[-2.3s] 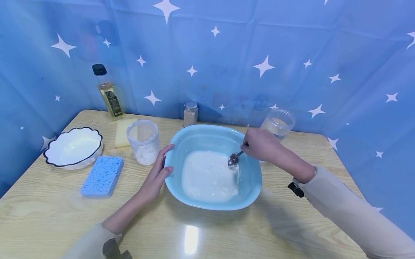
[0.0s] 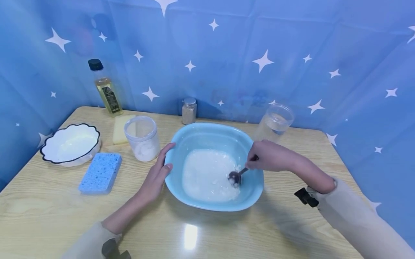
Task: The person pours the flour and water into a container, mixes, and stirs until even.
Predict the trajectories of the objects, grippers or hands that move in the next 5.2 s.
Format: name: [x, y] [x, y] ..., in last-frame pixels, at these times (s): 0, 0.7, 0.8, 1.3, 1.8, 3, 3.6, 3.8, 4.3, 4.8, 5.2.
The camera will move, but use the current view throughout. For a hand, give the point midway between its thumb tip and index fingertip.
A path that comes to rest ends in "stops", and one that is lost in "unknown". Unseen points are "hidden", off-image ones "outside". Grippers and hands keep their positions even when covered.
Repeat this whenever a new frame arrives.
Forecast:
small dark metal spoon: [243, 171] [239, 159] [240, 161] [237, 160] [237, 183] [215, 156] [216, 156] [222, 156] [218, 153] [213, 162] [221, 162]
right hand: [252, 169] [251, 160] [252, 161] [248, 160] [248, 182] [225, 160] [228, 156] [233, 156] [229, 155] [227, 160] [235, 160]

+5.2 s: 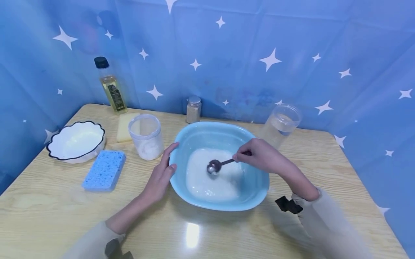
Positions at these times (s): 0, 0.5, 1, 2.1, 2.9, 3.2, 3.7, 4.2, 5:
small dark metal spoon: [225, 163] [219, 158] [231, 166] [221, 179] [221, 176] [224, 167] [227, 161] [228, 160] [233, 159]
right hand: [240, 160] [232, 157] [248, 150] [230, 180] [229, 179] [234, 171] [238, 160] [245, 163] [245, 160]

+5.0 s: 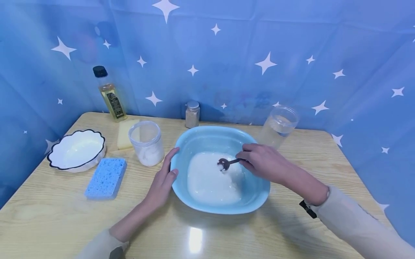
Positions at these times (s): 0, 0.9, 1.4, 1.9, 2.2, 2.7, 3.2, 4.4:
small dark metal spoon: [233, 162] [243, 171] [245, 179] [223, 192] [207, 180] [228, 157] [212, 170] [222, 176]
right hand: [245, 163] [260, 170] [265, 181] [241, 194] [220, 179] [239, 157] [226, 165] [234, 170]

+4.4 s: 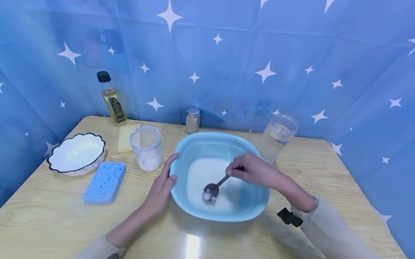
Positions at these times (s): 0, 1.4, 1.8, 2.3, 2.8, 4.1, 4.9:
small dark metal spoon: [221, 182] [235, 164] [211, 166] [243, 182] [218, 163] hidden [238, 179]
right hand: [234, 176] [245, 158] [223, 162] [253, 173] [229, 159] unknown

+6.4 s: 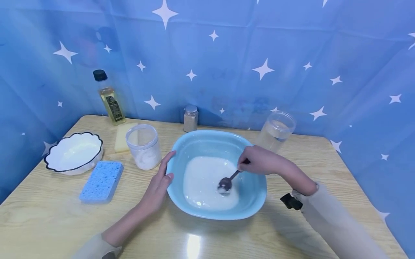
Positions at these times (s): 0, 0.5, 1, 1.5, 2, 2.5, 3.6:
small dark metal spoon: [233, 176] [220, 172] [230, 159] [233, 163] [234, 171] [226, 165] [223, 165]
right hand: [245, 169] [233, 169] [241, 156] [244, 161] [246, 169] [237, 162] [233, 163]

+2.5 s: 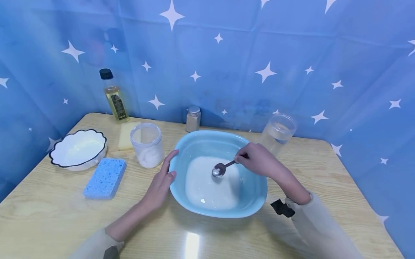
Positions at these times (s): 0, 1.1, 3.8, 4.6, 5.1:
small dark metal spoon: [228, 165] [225, 165] [231, 177] [224, 167] [223, 168]
right hand: [239, 162] [235, 163] [242, 173] [237, 165] [237, 165]

